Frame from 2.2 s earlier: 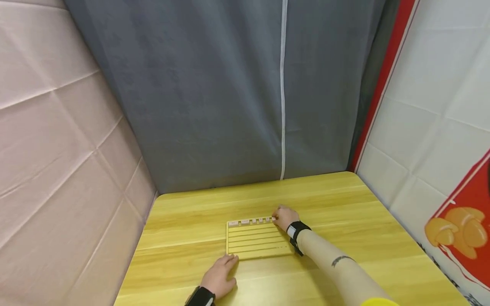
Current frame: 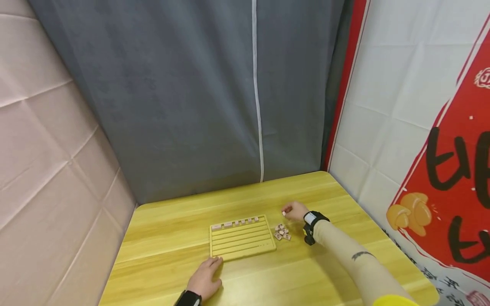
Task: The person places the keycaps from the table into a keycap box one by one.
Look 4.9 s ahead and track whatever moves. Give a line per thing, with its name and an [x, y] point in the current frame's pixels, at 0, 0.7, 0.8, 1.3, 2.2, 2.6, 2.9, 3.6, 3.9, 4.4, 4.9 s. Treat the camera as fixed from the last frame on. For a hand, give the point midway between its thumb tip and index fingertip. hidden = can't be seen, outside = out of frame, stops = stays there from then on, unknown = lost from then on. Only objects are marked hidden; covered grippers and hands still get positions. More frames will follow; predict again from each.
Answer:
small pink keycap: [284, 212] [270, 207] [270, 207] [267, 210] [262, 217] stops
left hand: [219, 273] [220, 273] [220, 272] [221, 272] [220, 271] [220, 271] [220, 271] [220, 272] [220, 273] [221, 276] [234, 252]
right hand: [284, 217] [269, 209] [269, 209] [267, 213] [262, 219] [261, 219] [261, 219] [271, 227] [278, 250] [278, 254] unknown

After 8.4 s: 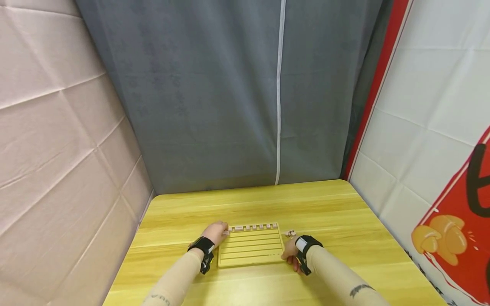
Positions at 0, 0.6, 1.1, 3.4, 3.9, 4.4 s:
small pink keycap: hidden hidden hidden hidden [288, 234] [277, 222]
left hand: [227, 236] [226, 238] [227, 240] [287, 240] [290, 241] [279, 228]

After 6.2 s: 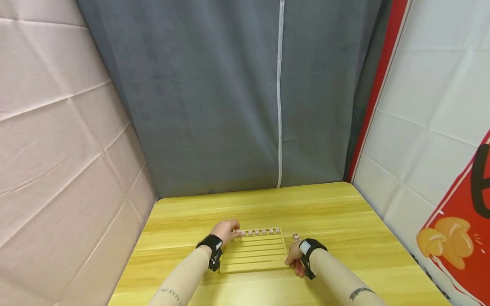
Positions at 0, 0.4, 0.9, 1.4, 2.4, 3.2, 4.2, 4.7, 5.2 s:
left hand: [240, 235] [238, 242] [238, 243] [238, 243] [237, 238] [295, 237] [295, 243] stops

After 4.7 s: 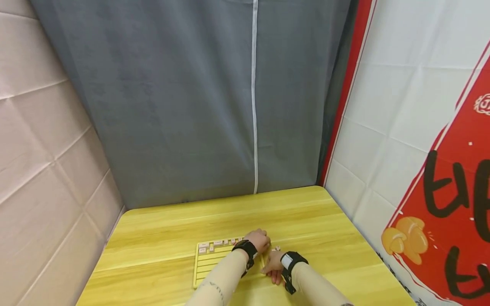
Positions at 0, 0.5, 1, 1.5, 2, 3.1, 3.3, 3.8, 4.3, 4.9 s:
small pink keycap: [269, 244] [268, 245] [266, 245] [268, 246] [268, 246] hidden hidden [260, 240] [238, 237] [221, 241]
left hand: [268, 248] [269, 249] [266, 247] [266, 248] [267, 248] [269, 248] [268, 249] [259, 244] [237, 244] [222, 245]

